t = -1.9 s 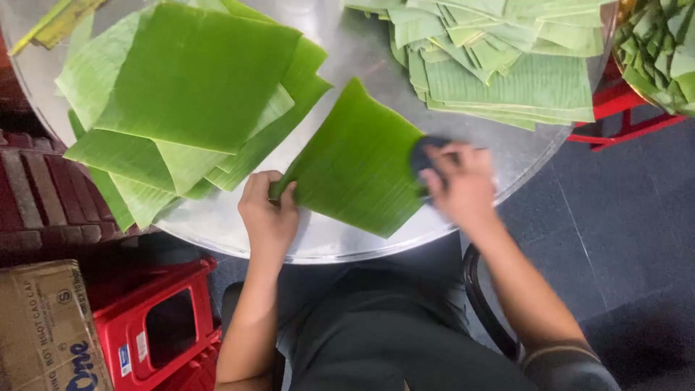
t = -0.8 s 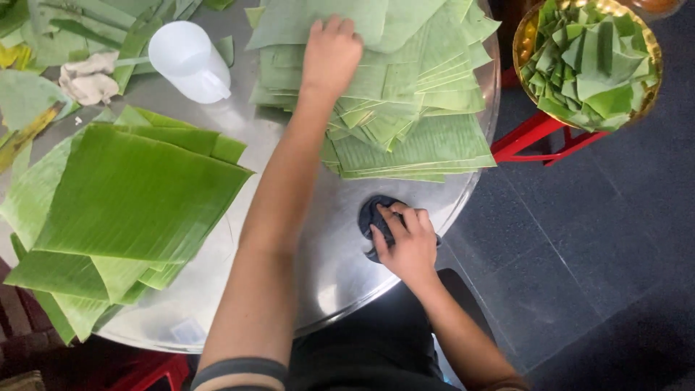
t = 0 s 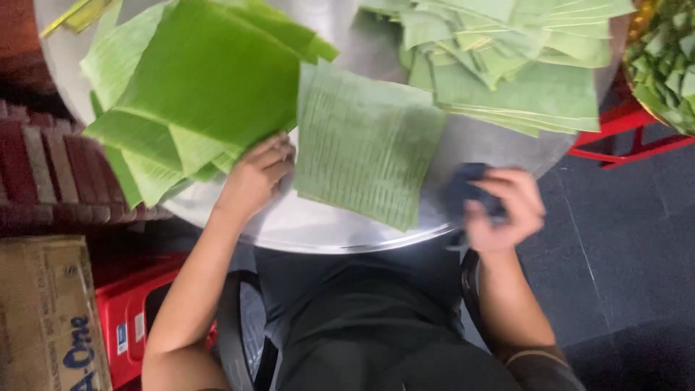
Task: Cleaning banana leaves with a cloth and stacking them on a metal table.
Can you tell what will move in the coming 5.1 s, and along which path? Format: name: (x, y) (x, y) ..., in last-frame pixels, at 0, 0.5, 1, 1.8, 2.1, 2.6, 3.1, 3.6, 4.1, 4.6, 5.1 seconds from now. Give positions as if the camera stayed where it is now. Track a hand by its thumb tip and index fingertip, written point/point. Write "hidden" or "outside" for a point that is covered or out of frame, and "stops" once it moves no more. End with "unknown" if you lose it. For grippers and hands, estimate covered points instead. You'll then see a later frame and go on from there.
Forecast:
dark blue cloth: (474, 198) (319, 181) (332, 186) (404, 244) (344, 174) (383, 105) (325, 156) (344, 162) (392, 165) (391, 195) (443, 165)
green banana leaf piece: (367, 147) (368, 135) (376, 153) (381, 158) (376, 172) (367, 171) (367, 171) (367, 171) (367, 171) (367, 171) (361, 172)
green banana leaf piece: (307, 87) (304, 84) (331, 81) (342, 84) (368, 86) stops
left hand: (292, 162)/(291, 170) (297, 209)/(297, 196) (298, 205)/(298, 188) (345, 220)/(301, 187) (320, 206)/(294, 164) (322, 209)/(298, 165) (320, 208)/(297, 164) (319, 210)/(294, 168) (320, 208)/(294, 168) (316, 207)/(293, 169) (345, 267)/(348, 250)
right hand: (465, 201)/(473, 184) (311, 189)/(296, 186) (320, 198)/(309, 190) (380, 263)/(386, 255) (322, 179)/(317, 160) (369, 105)/(369, 108) (305, 164)/(310, 168) (323, 172)/(322, 159) (383, 169)/(378, 149) (388, 200)/(382, 179) (440, 158)/(444, 144)

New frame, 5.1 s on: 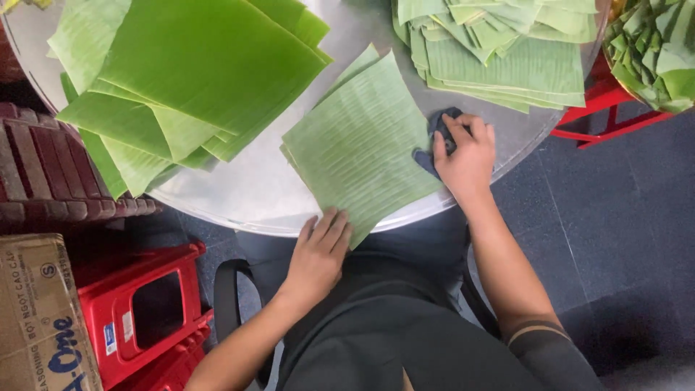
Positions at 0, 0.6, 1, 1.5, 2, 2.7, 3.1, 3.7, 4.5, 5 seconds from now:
dark blue cloth: (443, 139) (542, 158) (301, 141) (316, 152) (342, 188) (397, 123) (395, 117) (393, 105) (416, 104) (417, 113)
green banana leaf piece: (364, 147) (376, 129) (371, 145) (370, 143) (371, 147) (366, 157) stops
left hand: (348, 245)/(351, 227) (259, 150)/(251, 143) (279, 159)/(266, 149) (281, 157)/(265, 153) (283, 157)/(266, 154) (353, 145)/(358, 96) (353, 142)/(359, 90) (358, 147)/(361, 90) (347, 153)/(358, 88) (345, 177)/(315, 116)
right hand: (440, 132)/(444, 117) (549, 158)/(555, 121) (284, 148)/(280, 131) (304, 161)/(297, 139) (325, 197)/(320, 177) (373, 123)/(364, 108) (364, 112)/(356, 104) (371, 96)/(359, 86) (384, 96)/(384, 83) (365, 124)/(355, 116)

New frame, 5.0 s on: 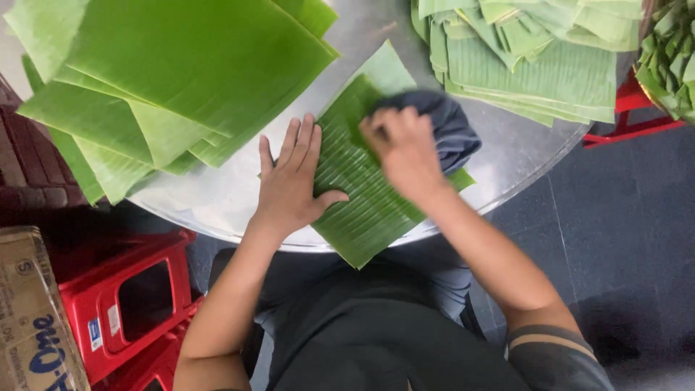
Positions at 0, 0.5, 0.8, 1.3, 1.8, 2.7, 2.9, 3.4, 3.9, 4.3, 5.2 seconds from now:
dark blue cloth: (432, 130) (398, 150) (435, 157) (473, 140) (473, 147) (341, 182) (366, 225) (331, 165) (405, 96) (418, 100) (417, 106)
green banana leaf piece: (369, 174) (369, 174) (369, 174) (364, 172) (202, 50) (207, 69) stops
green banana leaf piece: (389, 65) (389, 65) (389, 65) (389, 65) (389, 65) (389, 65) (389, 65) (390, 181) (381, 201) (403, 230) (403, 230)
left hand: (349, 197)/(318, 128) (349, 195)/(318, 127) (349, 195)/(316, 128) (342, 200)/(286, 138) (102, 62)/outside (287, 189)/(279, 162) (299, 193)/(284, 167) (326, 214)/(278, 134) (326, 207)/(277, 135) stops
right hand: (374, 138)/(364, 129) (359, 182)/(347, 178) (386, 170)/(375, 161) (422, 113)/(413, 104) (470, 140)/(487, 110) (327, 203)/(305, 191) (355, 246)/(338, 243) (315, 166)/(303, 142) (392, 97)/(390, 89) (407, 105)/(405, 71) (402, 118)/(401, 87)

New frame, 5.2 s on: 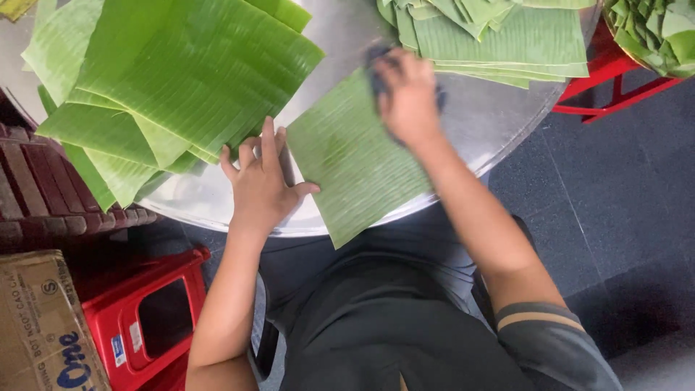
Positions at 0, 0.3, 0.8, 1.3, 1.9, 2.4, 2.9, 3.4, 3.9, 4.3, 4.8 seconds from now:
dark blue cloth: (396, 85) (336, 165) (344, 176) (357, 132) (379, 219) (336, 163) (423, 113) (407, 140) (450, 128) (352, 156) (351, 148)
green banana leaf piece: (358, 155) (358, 155) (358, 155) (358, 155) (370, 147) (367, 129) (367, 129) (367, 129) (367, 129) (364, 149) (366, 153)
left hand: (318, 189)/(270, 121) (315, 190)/(270, 121) (314, 192)/(283, 131) (316, 185)/(293, 139) (324, 202)/(291, 135) (336, 224)/(306, 155) (334, 228)/(292, 141) (330, 229)/(292, 141) (328, 231)/(293, 142) (302, 230)/(299, 156) (320, 248)/(320, 212)
right hand: (385, 98)/(378, 68) (330, 189)/(309, 168) (338, 200)/(319, 175) (349, 155)/(334, 128) (362, 253)/(374, 252) (317, 192)/(310, 157) (409, 110)/(415, 105) (390, 153)/(393, 144) (437, 136)/(438, 127) (355, 180)/(343, 173) (346, 170)/(334, 161)

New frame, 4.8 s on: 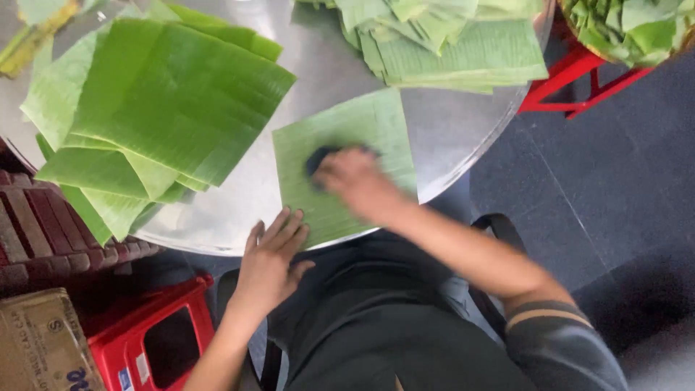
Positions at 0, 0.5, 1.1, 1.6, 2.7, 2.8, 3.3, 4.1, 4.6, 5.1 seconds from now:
dark blue cloth: (331, 165) (310, 160) (342, 104) (306, 147) (412, 144) (399, 141) (319, 162) (314, 212) (348, 166) (331, 101)
green banana leaf piece: (345, 168) (345, 168) (340, 178) (349, 174) (351, 179) (348, 179) (332, 162) (319, 156) (319, 156) (320, 166)
left hand: (310, 263)/(307, 228) (303, 245)/(305, 230) (265, 246)/(293, 236) (249, 162)/(248, 152) (298, 174)/(267, 155) (301, 167)/(274, 160) (272, 137)/(250, 139) (258, 126)/(243, 130) (259, 132)/(241, 133) (251, 139)/(243, 142)
right hand: (329, 186)/(316, 178) (314, 178)/(303, 169) (340, 86)/(326, 73) (305, 145)/(286, 128) (410, 136)/(404, 123) (397, 136)/(389, 121) (315, 162)/(302, 156) (320, 232)/(302, 227) (344, 169)/(342, 174) (321, 105)/(318, 97)

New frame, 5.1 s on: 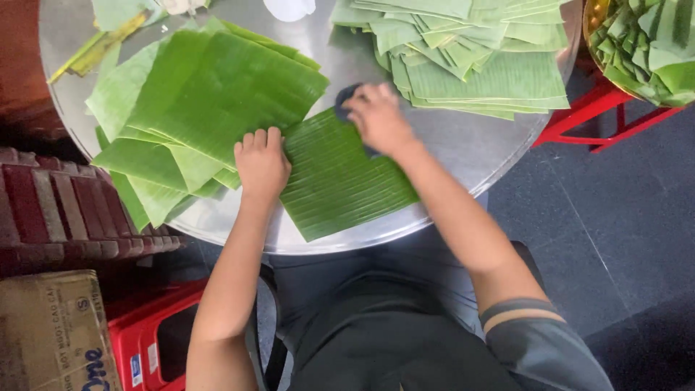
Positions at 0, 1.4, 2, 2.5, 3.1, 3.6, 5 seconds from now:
dark blue cloth: (358, 112) (454, 159) (479, 180) (295, 150) (309, 163) (301, 161) (402, 204)
green banana leaf piece: (342, 172) (228, 92) stops
pale green banana leaf piece: hidden outside (409, 45) (348, 144) (374, 152) stops
left hand: (281, 141)/(274, 143) outside (307, 125)/(312, 125) (277, 184)/(276, 171) (300, 199)/(299, 183) (295, 200)/(296, 189) (309, 201)/(294, 183)
right hand: (349, 115)/(347, 107) (445, 169)/(441, 159) (477, 178)/(474, 171) (290, 151)/(268, 143) (302, 174)/(284, 164) (295, 177)/(279, 165) (404, 212)/(390, 205)

